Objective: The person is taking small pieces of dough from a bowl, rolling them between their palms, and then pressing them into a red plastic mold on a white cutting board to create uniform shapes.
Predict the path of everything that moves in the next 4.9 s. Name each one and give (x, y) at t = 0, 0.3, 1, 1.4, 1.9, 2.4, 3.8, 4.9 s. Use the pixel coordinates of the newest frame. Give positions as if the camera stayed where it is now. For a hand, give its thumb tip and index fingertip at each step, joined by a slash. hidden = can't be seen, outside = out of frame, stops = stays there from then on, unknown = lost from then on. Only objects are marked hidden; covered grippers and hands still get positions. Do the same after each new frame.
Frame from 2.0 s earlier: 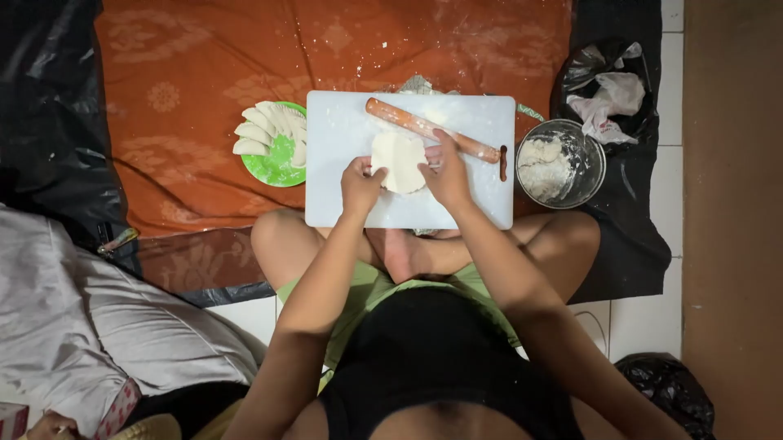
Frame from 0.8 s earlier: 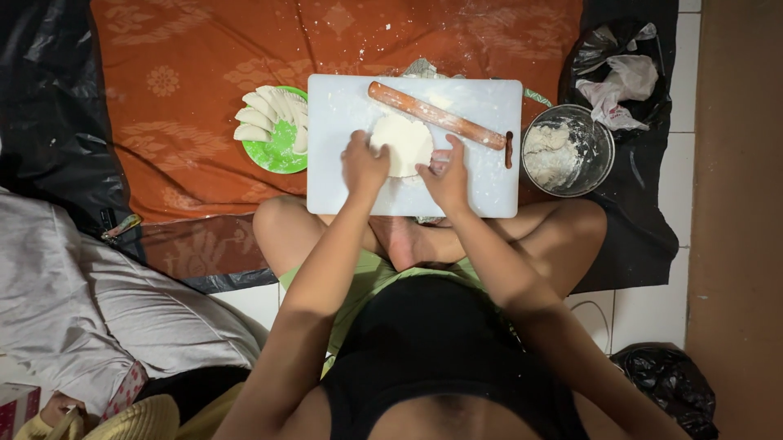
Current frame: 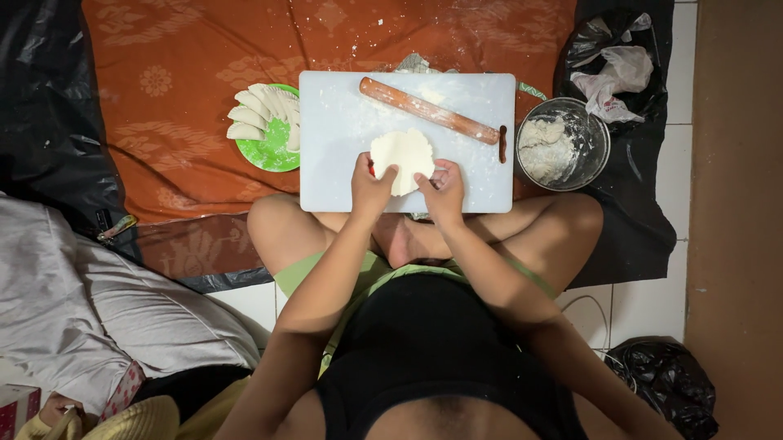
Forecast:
flat dough wrapper / dumpling: (401, 161) (403, 160) (429, 178) (431, 189) (428, 175) (434, 188) (436, 202) (434, 186)
red plastic dumpling mold: (399, 165) hidden hidden hidden (426, 168) (431, 179) hidden (434, 181)
left hand: (393, 164)/(381, 159) (395, 164)/(384, 158) (425, 178)/(410, 163) (421, 180)/(414, 170) (420, 178)/(383, 149) (420, 175)/(412, 170) (430, 183)/(426, 176) (430, 186)/(407, 162)
right hand: (417, 173)/(437, 160) (419, 179)/(443, 158) (436, 166)/(448, 139) (431, 182)/(439, 141) (441, 164)/(454, 131) (442, 175)/(475, 139) (442, 185)/(454, 158) (451, 184)/(465, 150)

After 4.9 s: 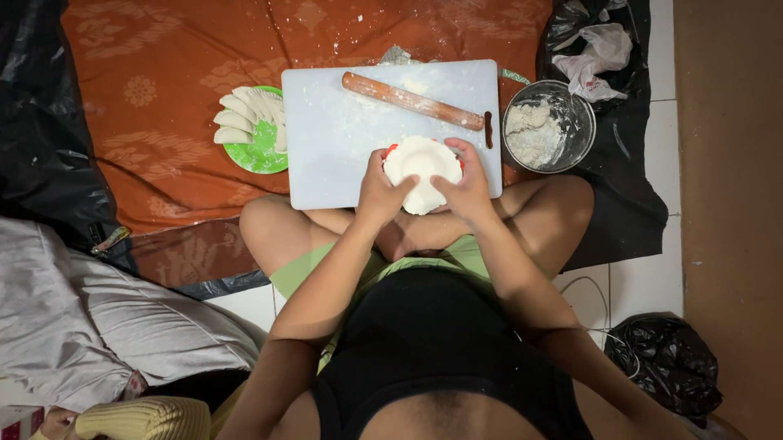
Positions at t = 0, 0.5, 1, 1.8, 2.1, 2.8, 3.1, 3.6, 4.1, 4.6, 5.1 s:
flat dough wrapper / dumpling: (422, 174) (420, 171) (418, 177) (416, 173) (413, 173) (425, 162) (432, 156) (439, 158) (423, 154) (426, 166) hidden
red plastic dumpling mold: (422, 169) (420, 166) (418, 170) (416, 165) (414, 165) (425, 162) (430, 167) (438, 167) (421, 166) (423, 172) (416, 150)
left hand: (417, 174)/(394, 151) (413, 172)/(391, 150) (409, 159)/(397, 148) (412, 153)/(399, 148) (407, 156)/(398, 151) (391, 169)/(394, 154) (439, 184)/(422, 147) (446, 179)/(438, 160) (428, 174)/(422, 160) (425, 184)/(421, 171) (416, 157)/(408, 140)
right hand: (440, 171)/(452, 136) (437, 168)/(455, 133) (433, 166)/(448, 132) (431, 168)/(443, 135) (429, 174)/(439, 136) (452, 156)/(462, 124) (481, 148)/(446, 129) (496, 128)/(449, 155) (465, 128)/(431, 151) (426, 165)/(430, 140) (445, 144)/(446, 135)

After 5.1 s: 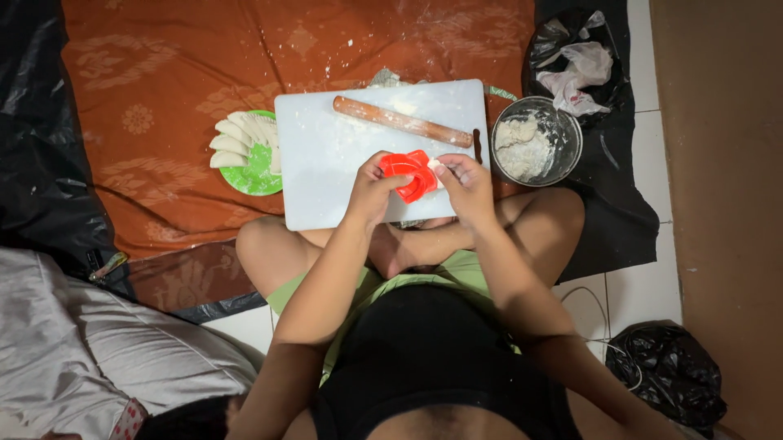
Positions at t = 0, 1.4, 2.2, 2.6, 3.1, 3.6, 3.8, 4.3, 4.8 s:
flat dough wrapper / dumpling: hidden hidden hidden hidden hidden (406, 168) (403, 166) (288, 169) (269, 155)
red plastic dumpling mold: (409, 175) (385, 169) (382, 186) (394, 189) (401, 170) (404, 168) (405, 168) (393, 178) (390, 180)
small dough scrap: (434, 165) (421, 191) (536, 158) hidden hidden hidden hidden hidden hidden
left hand: (409, 181)/(400, 166) (383, 176)/(367, 165) (381, 180)/(372, 169) (387, 177)/(379, 159) (407, 177)/(368, 158) (395, 175)/(388, 160) (411, 171)/(396, 158) (279, 160)/(263, 157) (263, 167)/(260, 151)
right hand: (437, 168)/(438, 160) (413, 187)/(417, 174) (518, 154)/(570, 139) (414, 182)/(411, 172) (414, 175)/(417, 176) (426, 168)/(427, 170) (422, 173)/(424, 171) (417, 177)/(422, 171) (415, 172)/(421, 171)

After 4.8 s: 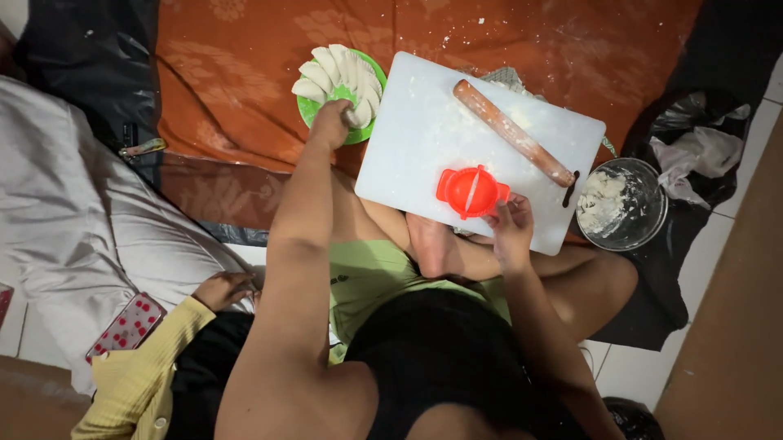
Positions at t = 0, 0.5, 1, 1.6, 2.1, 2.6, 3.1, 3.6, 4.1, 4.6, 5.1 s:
red plastic dumpling mold: (472, 192) (468, 190) (472, 185) (471, 185) (455, 145) (452, 131) (448, 128) (453, 126) (450, 128) (439, 120) (434, 99)
left hand: (347, 124)/(351, 107) (348, 123)/(346, 105) (360, 132)/(350, 117) (408, 140)/(400, 124) (440, 145)/(427, 130) (452, 177)/(441, 145) (449, 174)/(441, 142) (451, 170)/(443, 141) (451, 171)/(444, 144) (455, 164)/(433, 134) (453, 142)/(428, 113)
right hand: (502, 196)/(505, 196) (496, 194)/(501, 193) (500, 187)/(504, 187) (500, 191)/(504, 182) (598, 206)/(597, 212) (565, 204)/(593, 204) (585, 215)/(587, 212) (565, 207)/(574, 195) (553, 204)/(554, 201) (559, 208)/(575, 210) (572, 214)/(572, 221)

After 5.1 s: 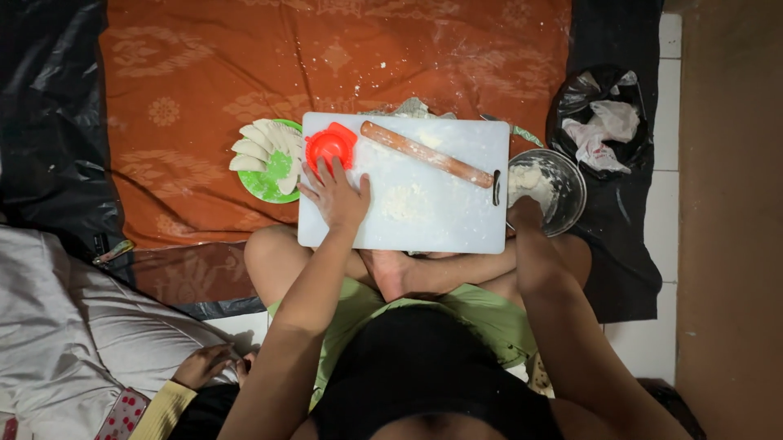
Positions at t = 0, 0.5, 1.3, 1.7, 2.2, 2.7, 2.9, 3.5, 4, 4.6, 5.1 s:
lump of white dough: hidden (514, 204) (515, 203) (521, 198) (531, 202) (517, 205) (515, 205) (519, 202) (525, 197) (539, 195) (529, 199)
right hand: (515, 206)/(518, 212) (509, 194)/(524, 199) (508, 184)/(521, 185) (526, 175)/(530, 181) (549, 173)/(540, 183) (511, 180)/(528, 181) (509, 183)/(536, 183) (518, 181)/(538, 188) (527, 178)/(549, 180) (564, 172)/(547, 175) (536, 178)/(541, 175)

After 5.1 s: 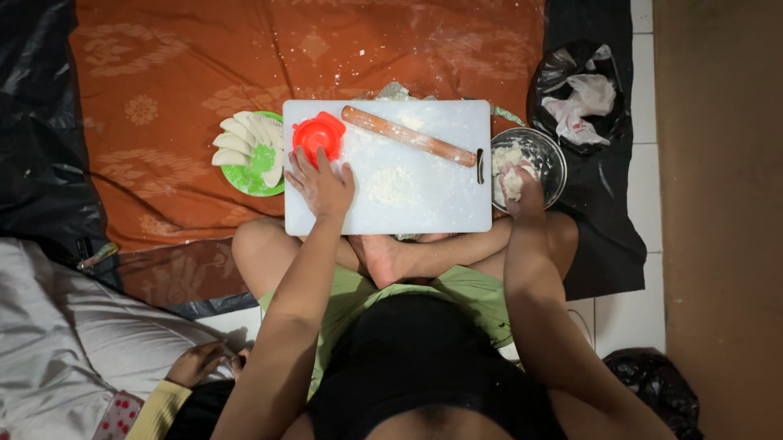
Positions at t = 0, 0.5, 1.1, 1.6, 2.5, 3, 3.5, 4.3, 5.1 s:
lump of white dough: (513, 183) (508, 187) (511, 174) (522, 173) (507, 184) (512, 187) (530, 184) (500, 179) (508, 172)
right hand: (519, 162)/(524, 158) (515, 159)/(530, 164) (524, 168)/(510, 159) (548, 162)/(532, 162) (513, 165)/(516, 165) (528, 157)/(524, 169) (554, 160)/(531, 168) (505, 168)/(525, 165) (510, 164)/(523, 163)

